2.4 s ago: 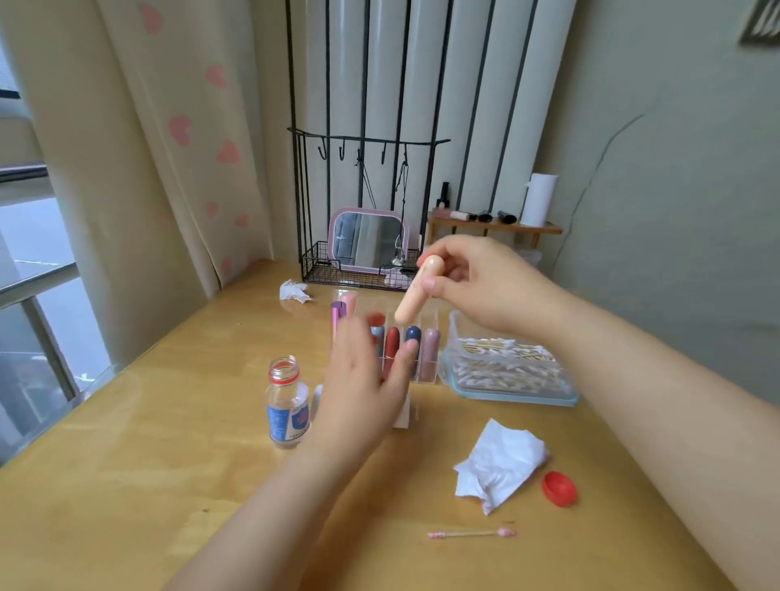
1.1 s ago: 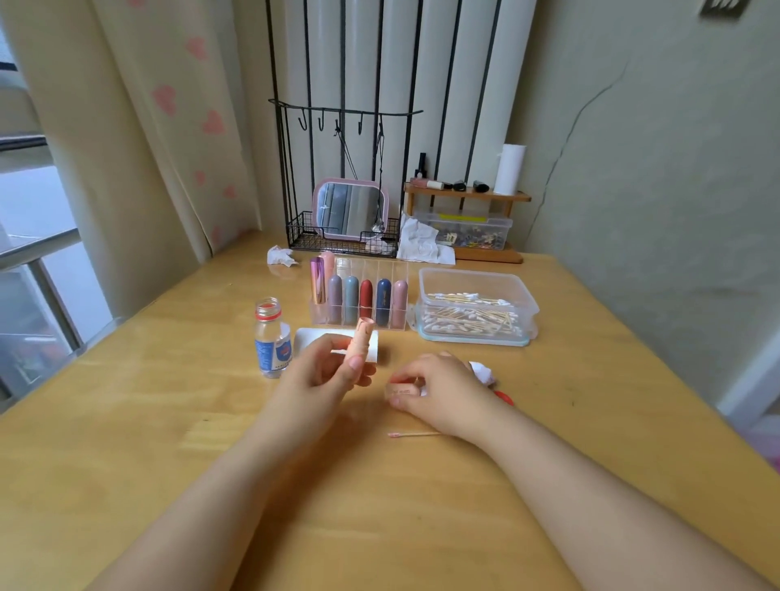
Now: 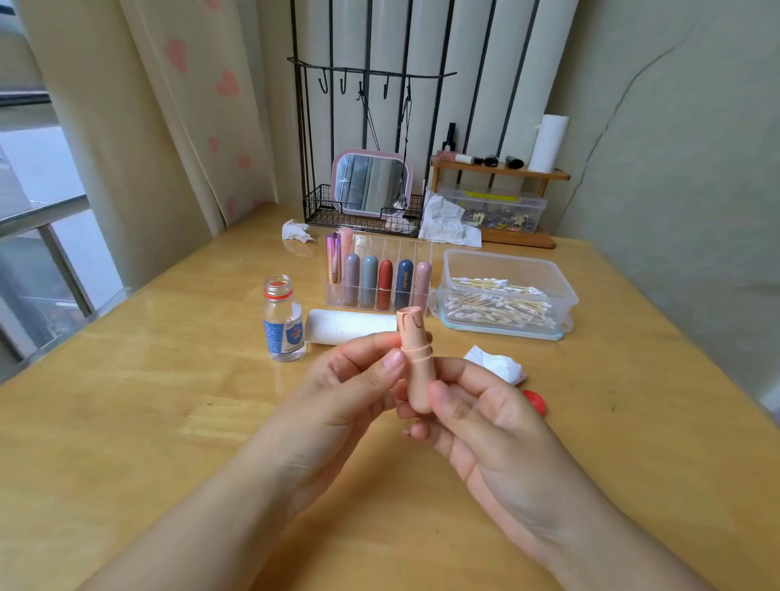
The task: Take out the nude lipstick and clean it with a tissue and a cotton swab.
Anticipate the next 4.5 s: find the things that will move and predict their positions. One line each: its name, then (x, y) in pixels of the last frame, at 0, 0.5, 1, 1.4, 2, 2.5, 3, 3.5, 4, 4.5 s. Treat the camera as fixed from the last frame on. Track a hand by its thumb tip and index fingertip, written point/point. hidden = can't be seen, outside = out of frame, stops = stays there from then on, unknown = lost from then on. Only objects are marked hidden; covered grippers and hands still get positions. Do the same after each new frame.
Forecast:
nude lipstick tube: (417, 359) (408, 368) (411, 376) (413, 374) (410, 373) (393, 347) (389, 342) (402, 340) (418, 350) (429, 362)
crumpled white tissue: (496, 366) (496, 366) (496, 366) (496, 366) (496, 366) (496, 366) (478, 383) (437, 327) (424, 348) (411, 350)
left hand: (417, 361)/(436, 351) (411, 363)/(434, 357) (411, 366)/(437, 366) (410, 367)/(441, 369) (418, 366)/(448, 375) (417, 358)/(418, 377) (398, 349)/(418, 359) (421, 342)/(432, 371) (437, 372)/(436, 399) (444, 388)/(443, 398)
right hand: (431, 393)/(401, 376) (417, 401)/(396, 385) (413, 373)/(366, 396) (426, 368)/(397, 398) (426, 374)/(398, 406) (430, 362)/(419, 374) (484, 358)/(490, 353) (449, 308)/(443, 316) (433, 343)/(407, 343) (426, 338)/(418, 383)

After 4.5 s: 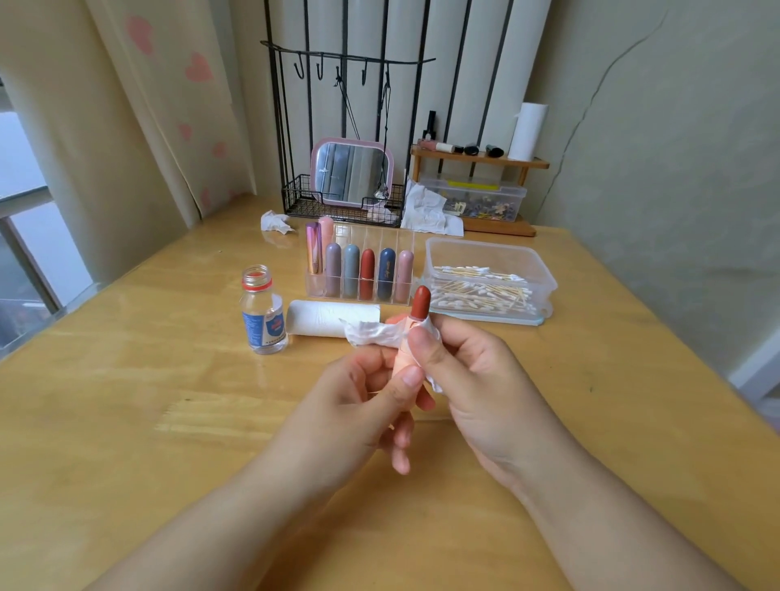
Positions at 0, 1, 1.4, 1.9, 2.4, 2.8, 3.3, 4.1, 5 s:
nude lipstick tube: (411, 347) (426, 345) (425, 346) (424, 342) (425, 343) (430, 341) (438, 339) (441, 334) (427, 340)
crumpled white tissue: (392, 335) (397, 332) (392, 337) (393, 332) (399, 329) (406, 327) (429, 325) (439, 314) (467, 334)
left hand: (426, 372)/(426, 383) (436, 375)/(436, 382) (448, 408)/(433, 389) (449, 393)/(427, 383) (440, 388)/(422, 375) (419, 367)/(444, 383) (420, 364)/(445, 383) (424, 354)/(445, 378) (431, 382)/(432, 363)
right hand: (407, 323)/(401, 368) (432, 317)/(400, 345) (431, 307)/(390, 327) (429, 309)/(386, 320) (432, 311)/(397, 329) (436, 307)/(408, 336) (445, 309)/(408, 339) (449, 299)/(429, 341) (426, 322)/(411, 335)

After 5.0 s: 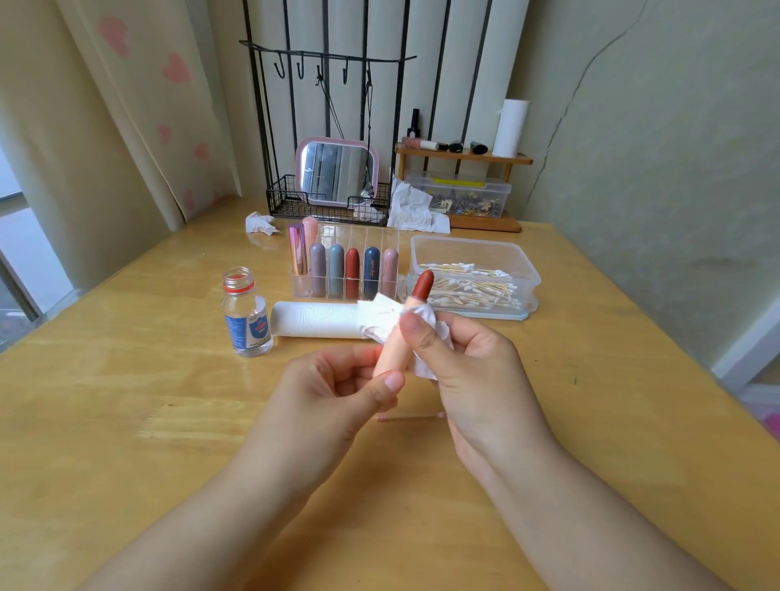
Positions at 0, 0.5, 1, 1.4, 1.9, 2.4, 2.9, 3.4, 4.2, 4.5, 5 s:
nude lipstick tube: (401, 338) (332, 317) (331, 350) (329, 352) (341, 344) stops
nude lipstick cap: hidden (387, 359) (386, 361) (387, 351) (408, 374) (391, 376) (377, 377) (380, 375) (396, 374) (401, 386) (415, 402)
crumpled white tissue: (414, 329) (462, 316) (428, 346) (428, 346) (428, 346) (428, 346) (444, 354) (440, 339) (429, 371) (421, 417) (438, 446)
left hand: (411, 379)/(413, 360) (355, 347)/(350, 337) (346, 372)/(344, 364) (348, 377)/(334, 372) (338, 383)/(312, 366) (387, 375)/(389, 388) (385, 379)/(386, 371) (386, 377)/(390, 374) (393, 376)/(419, 388) (411, 387)/(429, 390) (417, 420)/(428, 400)
right hand: (404, 320)/(391, 333) (446, 307)/(444, 299) (400, 353)/(392, 325) (383, 357)/(369, 345) (396, 383)/(406, 370) (409, 383)/(413, 341) (463, 329)/(479, 331) (458, 331)/(457, 329) (461, 360)/(414, 360) (427, 387)/(425, 388) (417, 400)/(446, 408)

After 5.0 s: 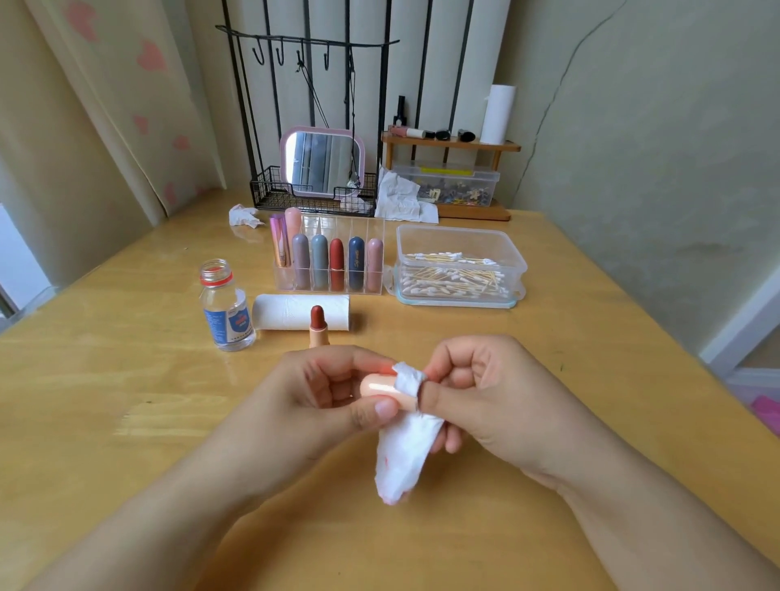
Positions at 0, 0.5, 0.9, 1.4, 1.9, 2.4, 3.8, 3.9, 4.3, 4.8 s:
nude lipstick cap: (388, 391) (391, 382) (389, 386) (393, 382) (390, 386) (389, 386) (395, 380) (398, 377) (385, 367) (364, 375)
crumpled white tissue: (406, 435) (400, 428) (404, 425) (403, 421) (404, 419) (398, 421) (401, 422) (402, 417) (405, 405) (435, 315)
left hand: (396, 410)/(408, 389) (384, 362)/(387, 365) (396, 393)/(394, 377) (392, 375)/(393, 377) (388, 367)/(382, 390) (388, 374)/(379, 385) (386, 389)/(390, 362) (383, 374)/(381, 354) (379, 382)/(366, 363) (359, 383)/(345, 378)
right hand: (397, 390)/(425, 397) (391, 386)/(421, 394) (399, 388)/(428, 393) (404, 388)/(428, 392) (406, 390)/(421, 398) (400, 390)/(420, 392) (405, 381)/(427, 383) (407, 380)/(428, 382) (411, 360)/(430, 368) (464, 316)/(446, 308)

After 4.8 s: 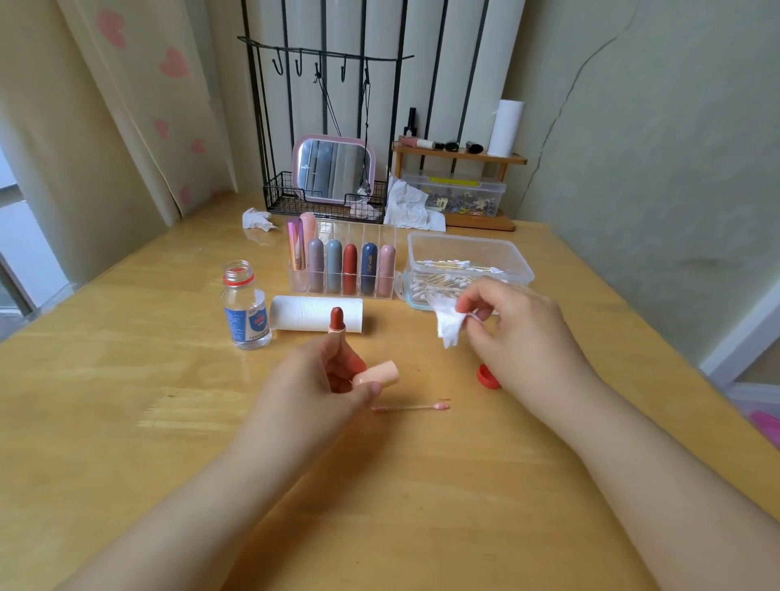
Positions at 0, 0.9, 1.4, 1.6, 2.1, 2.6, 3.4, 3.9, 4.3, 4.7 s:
nude lipstick cap: (377, 377) (355, 385) stops
crumpled white tissue: (448, 319) (422, 344) stops
white cotton swab: hidden hidden hidden hidden hidden hidden (386, 266) (437, 298) (464, 309) (450, 329)
small clear bottle with blue label: (246, 306) (246, 306) (246, 306) (246, 306) (246, 306) (246, 306) (243, 303) (246, 276) (342, 313) (367, 334)
left hand: (375, 383)/(362, 377) (367, 365)/(335, 380) (363, 360)/(333, 379) (359, 359)/(334, 381) (345, 346)/(322, 366) (375, 371)/(365, 371) (267, 313)/(222, 285) (270, 298)/(235, 262) (348, 347)/(352, 278) (362, 365)/(375, 302)
right hand: (476, 321)/(459, 313) (397, 397)/(399, 397) (407, 397)/(403, 397) (445, 310)/(434, 302) (445, 273)/(439, 275) (448, 276)/(446, 278) (397, 273)/(381, 274) (438, 301)/(418, 297) (465, 322)/(459, 315) (477, 320)/(450, 322)

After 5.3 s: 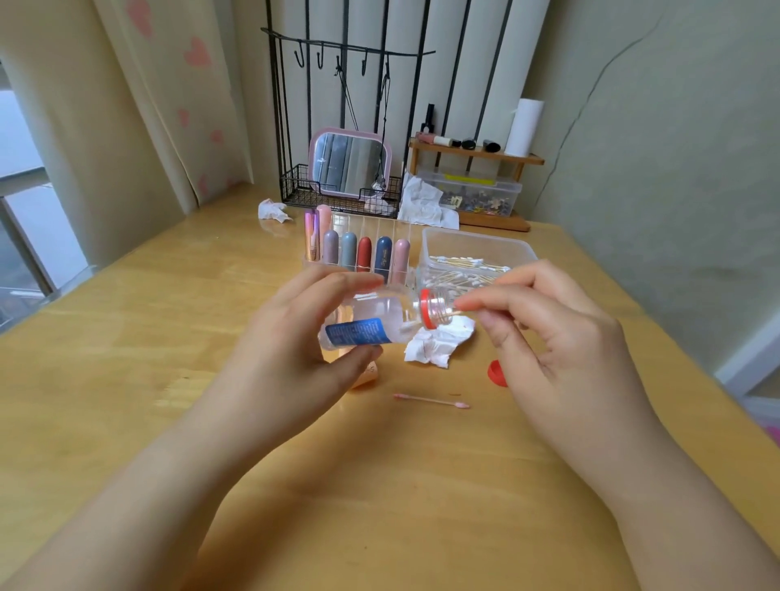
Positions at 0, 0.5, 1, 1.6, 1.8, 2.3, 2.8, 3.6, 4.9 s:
nude lipstick tube: (351, 334) (351, 334) (351, 334) (351, 334) (351, 332) (356, 295) (390, 306) (397, 310) (396, 312)
white cotton swab: (444, 314) (437, 261) (429, 324) (435, 320) (426, 323) (450, 303) (458, 296) stops
small clear bottle with blue label: (383, 318) (287, 273) (283, 301) (284, 295) stops
left hand: (376, 349)/(388, 284) (308, 299)/(292, 264) (304, 327)/(270, 284) (362, 337)/(340, 314) (362, 344)/(353, 330) (383, 307)/(379, 304) (403, 332)/(417, 316) (410, 338)/(426, 329) (409, 338)/(426, 327)
right hand: (481, 309)/(453, 304) (448, 268)/(442, 270) (442, 333)/(421, 318) (446, 323)/(427, 330) (432, 328)/(418, 332) (442, 304)/(430, 303) (459, 302)/(445, 301) stops

